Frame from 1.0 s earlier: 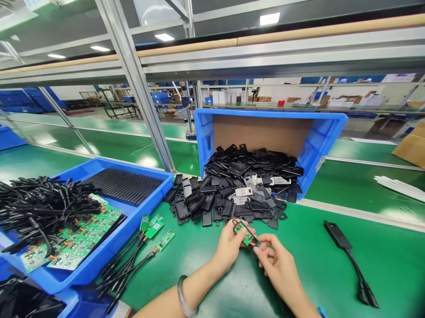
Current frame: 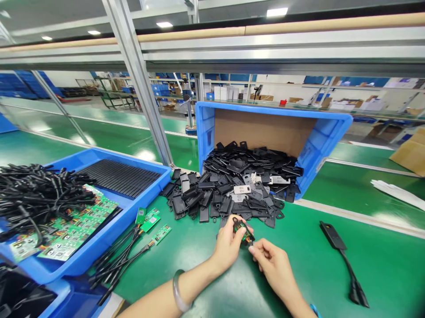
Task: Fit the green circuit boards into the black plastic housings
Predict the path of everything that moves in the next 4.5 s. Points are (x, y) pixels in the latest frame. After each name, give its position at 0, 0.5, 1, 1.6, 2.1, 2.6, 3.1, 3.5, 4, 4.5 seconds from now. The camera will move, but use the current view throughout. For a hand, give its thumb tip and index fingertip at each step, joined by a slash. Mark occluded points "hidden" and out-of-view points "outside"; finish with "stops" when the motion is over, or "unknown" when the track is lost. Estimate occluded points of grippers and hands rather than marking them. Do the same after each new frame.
green circuit board with cable: (243, 233) (242, 235) (247, 245) (248, 249) (241, 232) (246, 235) (249, 233) (250, 235) hidden hidden
black housing base: (242, 231) (242, 232) (246, 242) (248, 246) (241, 231) (247, 231) (249, 231) (249, 236) (252, 241) (253, 243)
black housing cover: hidden hidden hidden hidden hidden (273, 223) (272, 225) (260, 238) (255, 239) (254, 242)
left hand: (245, 226)/(245, 224) (246, 228)/(243, 226) (251, 248)/(255, 243) (252, 253)/(257, 247) (247, 234)/(250, 228) (256, 233)/(253, 233) (261, 246)/(256, 234) (265, 258)/(259, 237) (266, 265)/(263, 243) (265, 259)/(264, 245)
right hand: (250, 247)/(254, 258) (249, 245)/(256, 259) (257, 246)/(251, 245) (256, 249)/(251, 247) (258, 242)/(260, 250) (270, 232)/(272, 226) (283, 232)/(284, 225) (268, 233)/(269, 227) (262, 236)/(265, 231) (264, 233)/(257, 235)

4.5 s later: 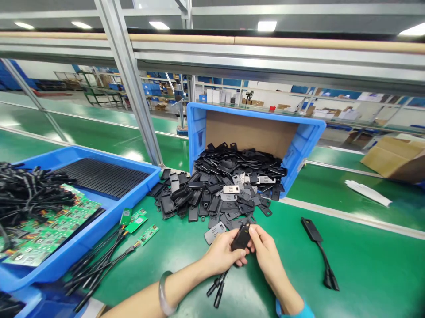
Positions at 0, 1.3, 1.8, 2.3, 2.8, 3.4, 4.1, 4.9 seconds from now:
black housing base: (240, 239) (307, 226) (305, 229) stops
black housing cover: (241, 238) (307, 226) (305, 229) stops
green circuit board with cable: (148, 235) (148, 235) (148, 235) (196, 205) (245, 218) (234, 224) (229, 229) (229, 228)
black housing base: hidden hidden hidden hidden (227, 206) (236, 220) (234, 228) (234, 226)
left hand: (249, 253)/(249, 239) (242, 262)/(252, 246) (137, 252)/(149, 228) (193, 235)/(194, 221) (232, 212)/(229, 214) (241, 227)/(238, 213) (240, 224)/(236, 220) (239, 223)/(234, 216)
right hand: (249, 228)/(244, 231) (299, 227)/(305, 220) (253, 238)/(252, 222) (244, 244)/(231, 234) (259, 229)/(256, 231) (250, 233)/(244, 226) (244, 239)/(242, 230) (241, 240)/(244, 246)

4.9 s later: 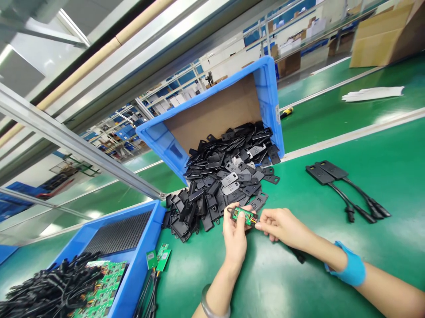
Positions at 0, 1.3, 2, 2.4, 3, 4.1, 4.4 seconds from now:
green circuit board with cable: (244, 216) (245, 216) (243, 218) (247, 220) (252, 226) (246, 221) (238, 218)
black housing base: (242, 216) (244, 215) (241, 217) (243, 221) (248, 227) (240, 223) (233, 218)
left hand: (244, 211)/(239, 206) (245, 212)/(242, 209) (245, 213)/(241, 211) (252, 216)/(251, 216) (260, 227)/(263, 225) (251, 221)/(254, 219) (242, 212)/(247, 211)
right hand: (255, 225)/(262, 228) (254, 227)/(264, 235) (255, 222)/(265, 235) (256, 219)/(257, 224) (259, 221)/(256, 222) (260, 218)/(265, 225) (266, 218)/(266, 224)

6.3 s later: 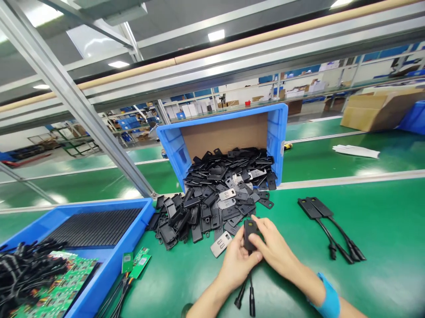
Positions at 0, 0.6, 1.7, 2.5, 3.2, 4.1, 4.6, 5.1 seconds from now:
black housing base: (250, 237) (296, 205) (299, 210) stops
black housing cover: (251, 235) (297, 204) (299, 209) stops
green circuit board with cable: (140, 266) (140, 266) (86, 315) (248, 208) (234, 228) (231, 232) (233, 235) (232, 237)
black housing base: hidden hidden hidden hidden (225, 229) (230, 231) (232, 234) (232, 235)
left hand: (265, 253)/(253, 223) (262, 265)/(254, 224) (99, 301)/(106, 295) (205, 216)/(204, 218) (234, 236)/(229, 218) (231, 226)/(231, 223) (234, 229)/(232, 224) (233, 231)/(231, 228)
right hand: (251, 234)/(249, 224) (298, 213)/(293, 211) (252, 244)/(247, 245) (260, 224)/(250, 215) (252, 240)/(243, 232) (247, 246)/(247, 243) (244, 246)/(252, 258) (244, 242)/(252, 258)

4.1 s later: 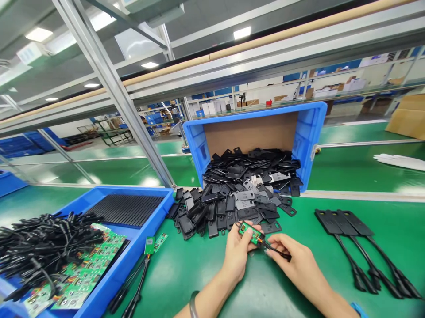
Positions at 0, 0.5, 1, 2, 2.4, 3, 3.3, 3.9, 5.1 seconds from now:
green circuit board with cable: (252, 233) (254, 236) (253, 238) (270, 250) (269, 254) (251, 239) (253, 236) (261, 240) hidden
black housing base: (250, 232) (253, 236) (251, 238) (260, 249) (258, 251) (248, 235) (251, 232) (261, 242) (260, 242)
black housing cover: (268, 228) (268, 228) (268, 228) (268, 228) (268, 228) (268, 228) (270, 232) (279, 239) (261, 240)
left hand: (252, 227)/(251, 224) (256, 231)/(252, 225) (254, 233)/(250, 230) (272, 257)/(276, 255) (268, 261)/(274, 260) (256, 232)/(259, 230) (267, 250)/(263, 231) (282, 264)/(272, 243) (282, 258)/(268, 232)
right hand: (267, 251)/(267, 248) (265, 251)/(272, 264) (264, 247)/(272, 265) (270, 247)/(266, 250) (269, 250)/(267, 255) (279, 238)/(276, 241) (276, 233)/(273, 226) (288, 228)/(280, 221) (264, 244)/(263, 228)

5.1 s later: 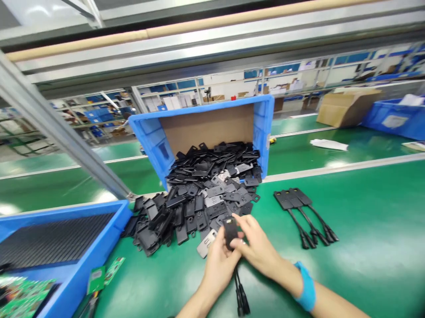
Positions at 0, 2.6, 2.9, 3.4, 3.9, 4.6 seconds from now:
black housing base: (230, 235) (338, 204) stops
black housing cover: (231, 232) (338, 203) stops
green circuit board with cable: (96, 279) (238, 209) (231, 210) (225, 230) (227, 231) (224, 240)
black housing base: hidden hidden hidden (209, 237) (217, 231) (217, 239)
right hand: (232, 238)/(230, 222) (243, 204)/(231, 211) (240, 216)/(234, 229) (235, 240)/(227, 226) (236, 239)/(229, 231) (232, 249)/(222, 240)

